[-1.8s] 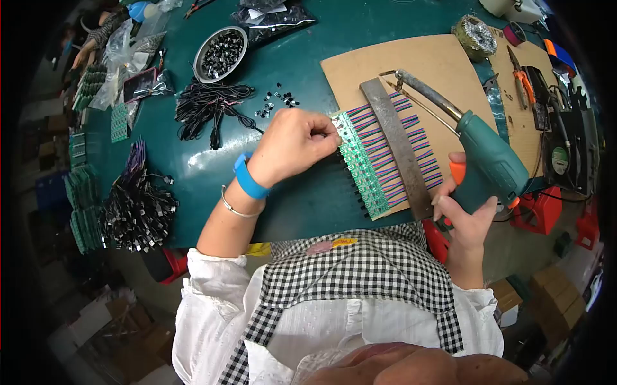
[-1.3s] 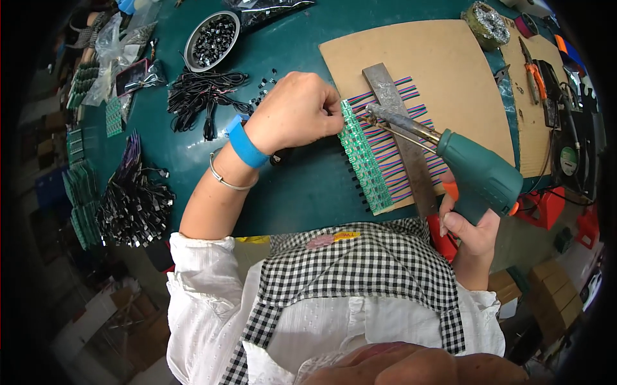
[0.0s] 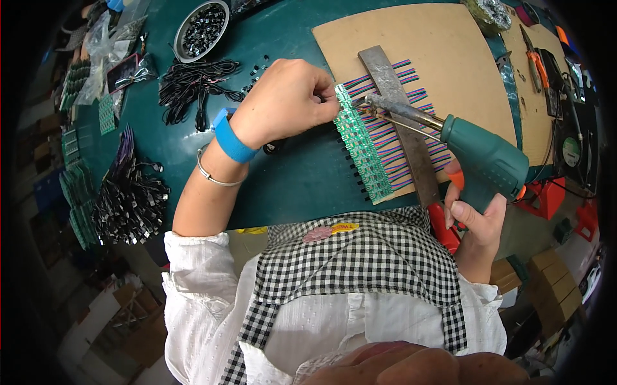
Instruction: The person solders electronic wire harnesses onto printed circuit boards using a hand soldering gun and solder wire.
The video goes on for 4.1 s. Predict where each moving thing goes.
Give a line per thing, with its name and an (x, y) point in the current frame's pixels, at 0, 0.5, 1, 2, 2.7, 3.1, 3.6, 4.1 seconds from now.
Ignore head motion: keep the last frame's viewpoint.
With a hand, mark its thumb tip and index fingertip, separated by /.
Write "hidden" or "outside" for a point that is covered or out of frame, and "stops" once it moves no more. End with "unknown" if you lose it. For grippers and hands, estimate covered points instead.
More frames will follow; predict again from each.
green soldering gun: (483, 158) (476, 160) (486, 155) (508, 147) (503, 145) (451, 114) (467, 113) (456, 114)
black USB cable: (274, 145) (323, 105) (323, 104) (286, 125) stops
black USB cable: hidden hidden hidden (205, 87) (197, 110) (331, 167) (347, 175) (346, 177)
left hand: (333, 103)/(325, 99) (334, 108)/(328, 105) (335, 108)/(329, 105) (205, 85)/(206, 83) (200, 112)/(203, 106) (363, 162)/(361, 164) (380, 176)/(381, 172) (379, 178)/(375, 174)
right hand: (459, 202)/(462, 159) (449, 205)/(454, 166) (455, 201)/(458, 162) (478, 199)/(478, 147) (470, 200)/(472, 145) (390, 175)/(408, 110) (409, 172)/(420, 117) (396, 174)/(417, 114)

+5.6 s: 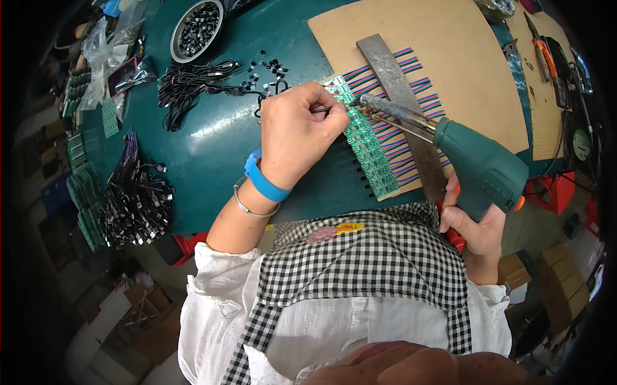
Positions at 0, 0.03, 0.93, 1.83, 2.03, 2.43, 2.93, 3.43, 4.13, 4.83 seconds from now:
green soldering gun: (479, 164) (479, 163) (493, 168) (491, 163) (499, 163) (504, 156) (517, 151) (518, 147) (491, 101) (487, 114)
black USB cable: (320, 110) (320, 110) (323, 112) (323, 113) (323, 113) (321, 116) (295, 136) stops
black USB cable: hidden hidden hidden hidden hidden hidden (184, 113) (190, 134) (392, 185) (362, 178)
left hand: (337, 107)/(330, 109) (337, 107)/(330, 109) (340, 109)/(332, 108) (342, 109)/(333, 110) (341, 111)/(334, 111) (338, 114)/(328, 115) (194, 108)/(186, 109) (188, 129)/(192, 122) (387, 195)/(392, 169) (394, 173)/(394, 171)
right hand: (447, 210)/(454, 172) (446, 210)/(453, 172) (457, 217)/(467, 169) (457, 212)/(464, 165) (468, 210)/(474, 159) (474, 205)/(476, 154) (483, 206)/(487, 151) (482, 202)/(486, 143) (421, 160)/(447, 99) (420, 162)/(447, 107)

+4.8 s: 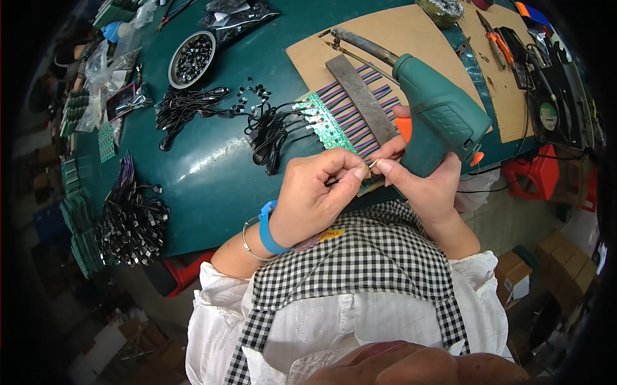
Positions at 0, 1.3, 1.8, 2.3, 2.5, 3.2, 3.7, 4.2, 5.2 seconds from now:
green soldering gun: (439, 106) (435, 134) (470, 155) (453, 159) (450, 158) (452, 156) (466, 149) (456, 159) (481, 143)
black USB cable: (334, 180) (302, 153) (304, 128) (304, 127) (304, 127) (307, 127) (306, 129) (308, 132) (287, 145)
left hand: (362, 172)/(362, 171) (326, 151)/(321, 153) (320, 124)/(312, 124) (317, 129)/(312, 127) (317, 130)/(312, 127) (318, 126)/(312, 126) (319, 126)/(312, 126) (323, 129)/(314, 126) (296, 142)/(294, 133)
right hand: (384, 159)/(403, 108) (387, 190)/(397, 141) (439, 205)/(444, 157) (429, 205)/(430, 169) (428, 204)/(430, 170) (429, 204)/(429, 167) (445, 195)/(442, 158) (436, 205)/(436, 166) (458, 193)/(455, 149)

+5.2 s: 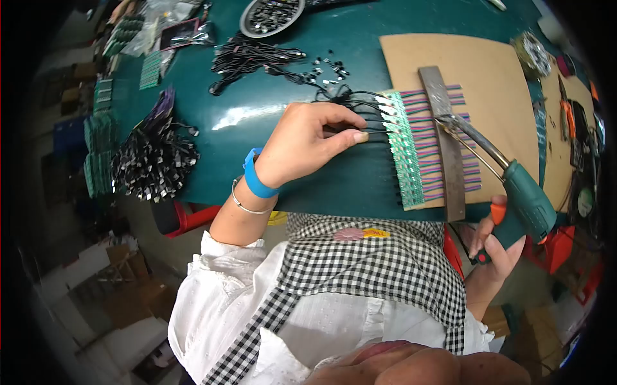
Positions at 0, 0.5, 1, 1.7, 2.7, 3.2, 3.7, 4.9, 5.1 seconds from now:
green soldering gun: (525, 199) (525, 196) (526, 191) (501, 167) (485, 159) (508, 203) (500, 212) (512, 209) (513, 211)
black USB cable: (345, 131) (335, 137) (335, 137) hidden hidden hidden hidden hidden hidden
black USB cable: hidden (282, 87) (286, 70) (381, 184) (377, 184) (369, 129) (373, 132) (366, 133) (364, 136)
left hand: (360, 133)/(360, 123) (277, 96)/(273, 83) (292, 77)/(292, 70) (418, 194)/(415, 190) (418, 195)/(416, 191) (387, 133)/(384, 131) (390, 133)/(388, 129) (388, 136)/(385, 131) (389, 141)/(385, 137)
right hand: (491, 238)/(500, 195) (488, 234)/(498, 189) (487, 233)/(496, 185) (432, 194)/(461, 163) (424, 205)/(451, 153) (473, 238)/(489, 194) (467, 246)/(477, 214) (484, 244)/(493, 202) (484, 245)/(493, 204)

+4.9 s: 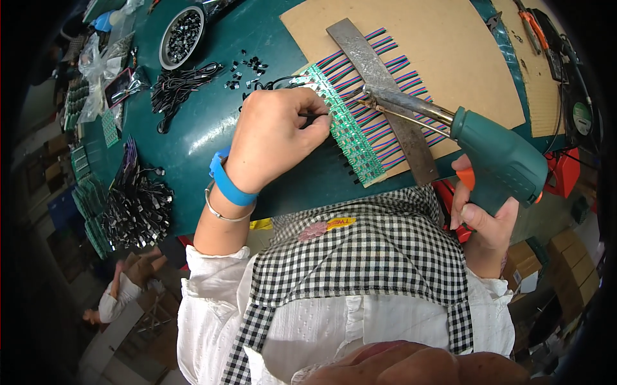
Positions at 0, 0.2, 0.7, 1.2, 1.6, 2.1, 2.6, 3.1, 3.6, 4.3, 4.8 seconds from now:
green soldering gun: (496, 154) (498, 156) (484, 163) (491, 158) (491, 162) (508, 144) hidden hidden (554, 90) (450, 89) (439, 108)
black USB cable: (308, 117) (309, 121) (316, 123) (318, 122) (318, 120) (316, 118) (311, 123) (284, 157) (284, 157) hidden hidden
black USB cable: hidden hidden hidden hidden hidden hidden hidden hidden (178, 103) (273, 160) (316, 208)
left hand: (323, 115)/(318, 112) (327, 119)/(321, 117) (331, 117)/(323, 117) (333, 114)/(325, 115) (331, 116)/(324, 115) (331, 114)/(323, 113) (326, 119)/(320, 117) (248, 135)/(244, 130) (187, 103)/(180, 102) (352, 180)/(356, 174) (350, 179)/(356, 197)
right hand: (469, 206)/(471, 150) (469, 207)/(472, 153) (455, 214)/(459, 166) (458, 209)/(463, 158) (462, 211)/(466, 156) (479, 196)/(476, 143) (568, 116)/(554, 70) unknown

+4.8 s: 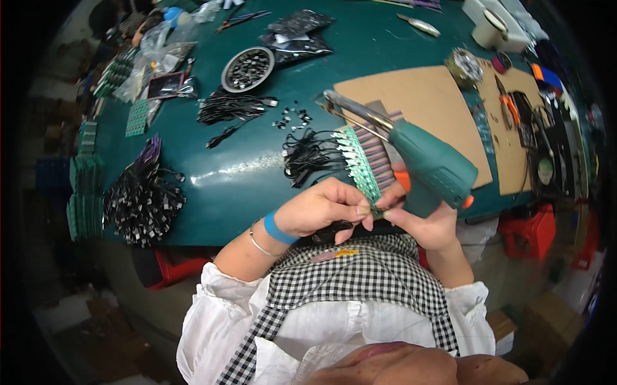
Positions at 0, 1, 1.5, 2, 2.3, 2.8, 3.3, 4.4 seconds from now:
green soldering gun: (432, 164) (436, 147) (426, 153) (466, 197) (463, 207) (460, 208) (458, 206) (467, 209)
black USB cable: (337, 228) (348, 198) (345, 193) (338, 164) (340, 164) (340, 168) (340, 167) (342, 172)
left hand: (366, 210)/(368, 226) (373, 196)/(373, 192) (368, 191)/(367, 187) (353, 165)/(347, 164) (352, 166)/(346, 164) (350, 167)/(348, 167) (351, 167)/(347, 166) (357, 172)/(350, 170)
right hand: (387, 212)/(399, 165) (391, 188)/(405, 147) (387, 202)/(404, 158) (442, 233)/(445, 196) (442, 244)/(446, 207) (441, 242)/(442, 215) (441, 242)/(443, 206) (447, 247)/(450, 209)

